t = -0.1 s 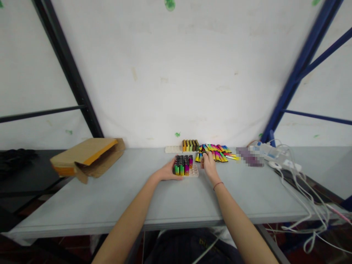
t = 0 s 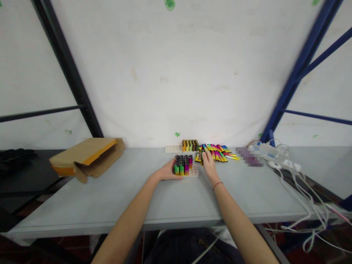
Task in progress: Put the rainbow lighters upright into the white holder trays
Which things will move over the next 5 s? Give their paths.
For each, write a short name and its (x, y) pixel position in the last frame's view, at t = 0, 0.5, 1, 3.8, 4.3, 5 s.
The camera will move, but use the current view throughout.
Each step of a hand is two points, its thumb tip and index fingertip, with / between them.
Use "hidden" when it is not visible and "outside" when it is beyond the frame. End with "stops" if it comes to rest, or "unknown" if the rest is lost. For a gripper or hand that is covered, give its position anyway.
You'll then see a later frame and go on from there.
green rainbow lighter: (201, 159) (193, 164) stops
pink-yellow rainbow lighter: hidden hidden hidden hidden (210, 160) (202, 163)
right hand: (203, 153)/(201, 155) (194, 160)/(193, 157) (205, 156)/(203, 155) unknown

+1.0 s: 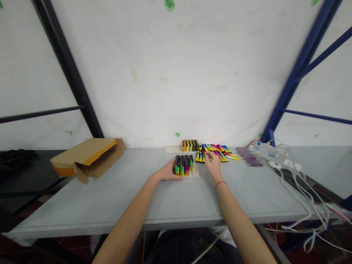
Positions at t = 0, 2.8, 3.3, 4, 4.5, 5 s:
pink-yellow rainbow lighter: hidden hidden (211, 160) (202, 163) (193, 167) (192, 167)

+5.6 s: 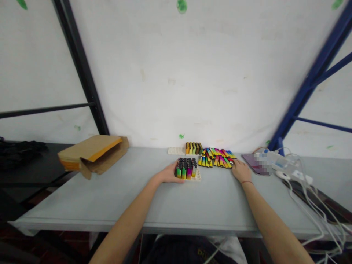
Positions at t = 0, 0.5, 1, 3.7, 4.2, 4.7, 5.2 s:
red-orange rainbow lighter: (234, 163) (234, 168) (228, 167) (204, 165) (200, 170) (194, 173) (194, 173)
right hand: (235, 166)/(233, 162) (233, 168)/(237, 170) (222, 169)/(228, 172) (204, 158)/(203, 166) (201, 165)/(199, 166) (197, 170)/(196, 166) (219, 168)/(223, 171)

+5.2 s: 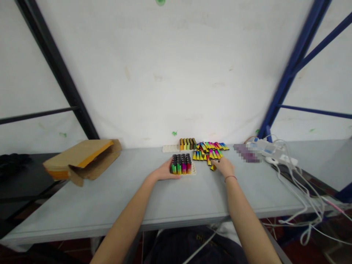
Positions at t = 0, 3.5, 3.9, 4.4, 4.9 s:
yellow rainbow lighter: (213, 166) (205, 158) (200, 157) (193, 160) (192, 158)
right hand: (213, 160)/(217, 162) (205, 149)/(206, 154) (198, 154)/(198, 152) (194, 158)/(193, 155) (204, 159)/(199, 154)

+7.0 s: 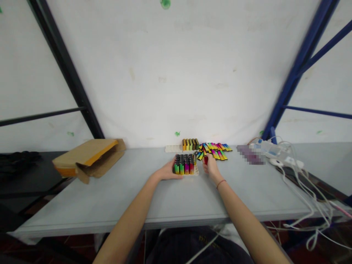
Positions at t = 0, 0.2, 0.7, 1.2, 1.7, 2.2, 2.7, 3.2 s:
red rainbow lighter: hidden (205, 160) (209, 160) (209, 160) (202, 158) (196, 162) stops

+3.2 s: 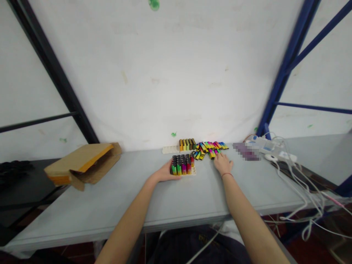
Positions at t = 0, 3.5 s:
right hand: (218, 156)/(216, 155) (215, 148)/(209, 157)

